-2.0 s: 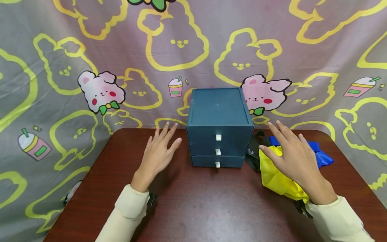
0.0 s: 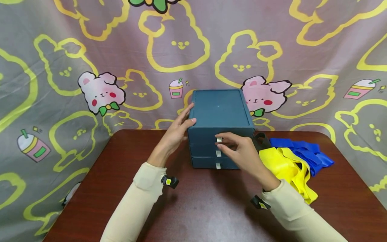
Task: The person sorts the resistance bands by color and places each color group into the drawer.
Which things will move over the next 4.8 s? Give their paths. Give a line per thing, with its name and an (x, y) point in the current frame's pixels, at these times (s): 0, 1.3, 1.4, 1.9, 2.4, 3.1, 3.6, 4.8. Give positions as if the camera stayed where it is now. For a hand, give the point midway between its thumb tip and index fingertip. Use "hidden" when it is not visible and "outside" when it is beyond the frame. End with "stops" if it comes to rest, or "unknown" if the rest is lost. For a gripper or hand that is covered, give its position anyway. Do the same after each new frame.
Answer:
teal plastic drawer: (219, 136) (221, 148) (221, 149) (221, 153) stops
right hand: (216, 142) (217, 165) (217, 168) (217, 178) (217, 178) (239, 178) (278, 171) (303, 158)

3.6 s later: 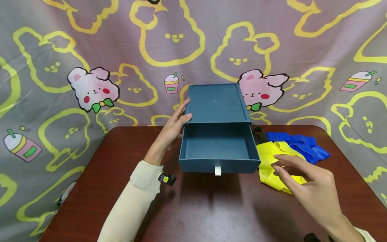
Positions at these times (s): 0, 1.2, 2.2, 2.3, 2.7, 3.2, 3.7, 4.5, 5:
yellow resistance band: (288, 159) (288, 159) (291, 165) (291, 165) (294, 163) (300, 158) (297, 155) (292, 140) (289, 127)
right hand: (275, 166) (300, 152) (299, 158) (300, 157) (305, 154) (312, 146) (306, 139) (304, 122) (303, 108)

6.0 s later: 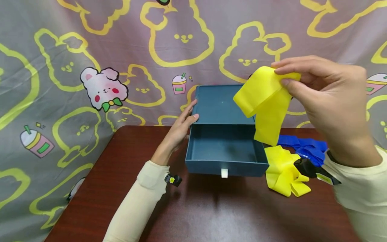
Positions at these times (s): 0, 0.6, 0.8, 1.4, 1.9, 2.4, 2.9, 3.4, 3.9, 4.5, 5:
yellow resistance band: (268, 97) (226, 114) (217, 122) (220, 135) (230, 146) stops
yellow resistance band: (285, 173) (285, 173) (285, 173) (285, 173) (285, 173) (285, 173) (285, 173) (285, 173) (285, 173) (285, 173) (293, 168)
right hand: (279, 74) (232, 93) (218, 102) (224, 121) (236, 139) (236, 141) (258, 138) (284, 142) (294, 158) (297, 171) (297, 175)

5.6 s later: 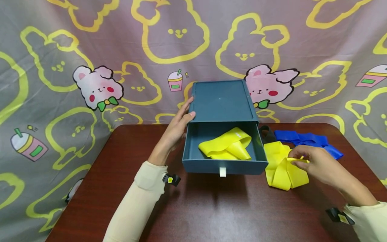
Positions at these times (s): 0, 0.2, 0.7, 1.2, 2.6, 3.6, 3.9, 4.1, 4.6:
yellow resistance band: (286, 169) (283, 166) (283, 164) (283, 162) (288, 125) (258, 113) (236, 124) (224, 128) (208, 131)
right hand: (290, 163) (284, 155) (274, 148) (276, 145) (298, 107) (276, 87) (244, 98) (229, 106) (208, 115)

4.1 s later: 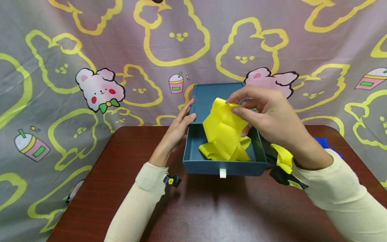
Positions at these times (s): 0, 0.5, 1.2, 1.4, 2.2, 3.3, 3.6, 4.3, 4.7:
yellow resistance band: (224, 128) (208, 132) (207, 137) (216, 143) (227, 145) (231, 144) stops
right hand: (229, 108) (208, 116) (213, 124) (221, 131) (241, 133) (282, 135) (285, 139) (283, 145) (282, 151)

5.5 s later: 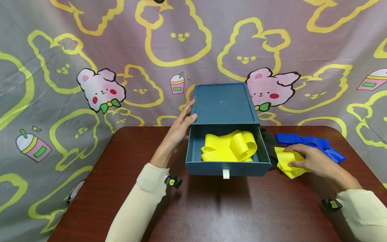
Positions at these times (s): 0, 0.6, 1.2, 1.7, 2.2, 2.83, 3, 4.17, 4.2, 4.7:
yellow resistance band: (291, 162) (294, 165) (295, 159) (299, 143) (301, 129) (261, 121) (247, 126) (207, 146) stops
right hand: (286, 158) (289, 156) (293, 146) (297, 131) (302, 114) (265, 108) (246, 114) (205, 139) (205, 139) (216, 139)

